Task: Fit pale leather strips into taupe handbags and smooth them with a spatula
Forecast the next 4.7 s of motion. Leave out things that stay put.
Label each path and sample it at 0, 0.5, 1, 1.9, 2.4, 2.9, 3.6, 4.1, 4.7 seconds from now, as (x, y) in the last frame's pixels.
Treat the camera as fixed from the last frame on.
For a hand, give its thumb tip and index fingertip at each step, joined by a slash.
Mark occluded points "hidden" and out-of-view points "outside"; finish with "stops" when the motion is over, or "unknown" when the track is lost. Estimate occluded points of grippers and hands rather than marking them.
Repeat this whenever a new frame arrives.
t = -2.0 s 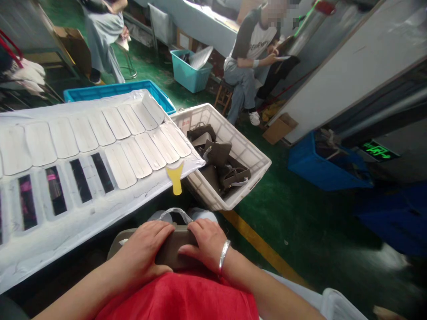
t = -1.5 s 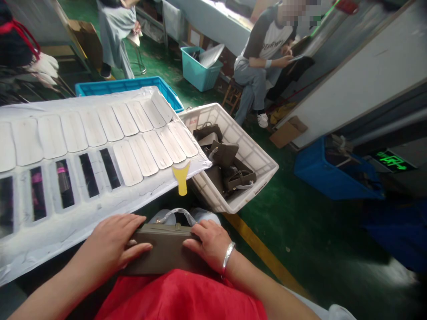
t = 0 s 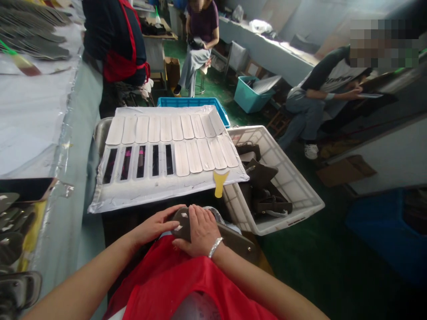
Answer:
taupe handbag: (212, 237) (206, 236) (205, 230) (205, 221) (203, 217) (202, 214) (206, 208) (206, 216) (204, 216)
left hand: (179, 223)/(186, 207) (176, 221)/(184, 206) (177, 218)/(186, 205) (181, 202)/(185, 204) (182, 202)/(185, 202) (186, 201)/(186, 202) (177, 208)/(185, 209) (174, 213)/(182, 211) (174, 212)/(184, 213)
right hand: (175, 240)/(189, 207) (173, 235)/(186, 206) (171, 237)/(186, 206) (176, 225)/(187, 202) (179, 220)/(187, 201) (191, 200)/(189, 204) (183, 202)/(185, 199) (185, 205)/(185, 205) (184, 207)/(187, 206)

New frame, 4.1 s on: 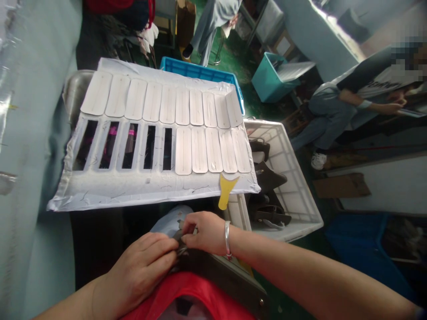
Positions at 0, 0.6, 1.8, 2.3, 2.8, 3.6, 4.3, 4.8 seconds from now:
yellow plastic spatula: (226, 190) (226, 190) (226, 190) (226, 190) (218, 198) (194, 221) (192, 230) (200, 226)
right hand: (184, 241)/(185, 238) (183, 244)/(187, 240) (180, 250)/(189, 242) (232, 196)/(239, 200) unknown

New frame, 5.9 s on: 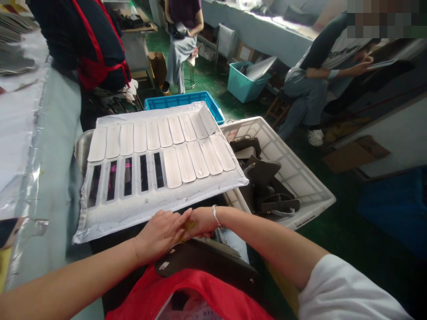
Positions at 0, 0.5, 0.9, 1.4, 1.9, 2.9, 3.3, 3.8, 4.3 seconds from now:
taupe handbag: (207, 264) (207, 264) (209, 264) (209, 264) (207, 263) (196, 271) (203, 272) (201, 274) (204, 276)
yellow plastic spatula: (187, 228) (186, 228) (191, 226) (220, 187) (217, 189) (218, 194) stops
left hand: (182, 227)/(191, 212) (183, 228)/(190, 211) (185, 228)/(193, 213) (152, 214)/(157, 202) (171, 238)/(175, 233) (178, 244)/(189, 226) (200, 268)/(204, 248) (198, 273)/(203, 239) outside/(268, 291)
right hand: (184, 241)/(191, 237) (185, 241)/(192, 237) (186, 240)/(195, 237) (217, 198)/(221, 199) (215, 193)/(225, 196) (183, 281)/(189, 238) (218, 282)/(227, 252) (275, 275)/(245, 261) (268, 307)/(257, 309)

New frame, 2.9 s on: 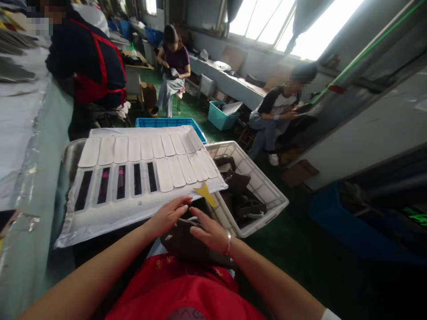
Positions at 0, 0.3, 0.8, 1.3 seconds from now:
left hand: (186, 211)/(191, 203) (199, 233)/(200, 224) (200, 231)/(201, 212) (238, 271)/(243, 235)
right hand: (190, 235)/(191, 211) (211, 243)/(216, 226) (248, 237)/(228, 237) (245, 259)/(238, 264)

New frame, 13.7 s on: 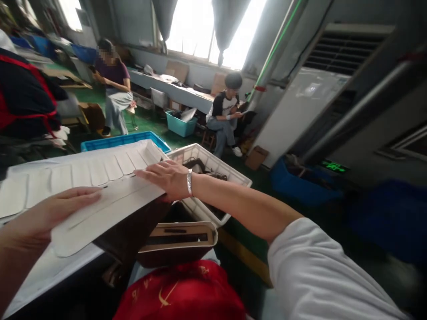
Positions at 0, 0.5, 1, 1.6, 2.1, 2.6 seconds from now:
taupe handbag with open base: (177, 244) (177, 244) (187, 232) (188, 245) (193, 257) (181, 259)
brown lining with pale leather strip: (117, 218) (200, 166) (238, 183) (182, 209) (188, 209) (178, 225)
right hand: (159, 198)/(136, 171) (223, 178)/(226, 159) (250, 194)/(246, 187) (205, 218)/(208, 196) (205, 213)/(212, 196) (202, 238)/(201, 207)

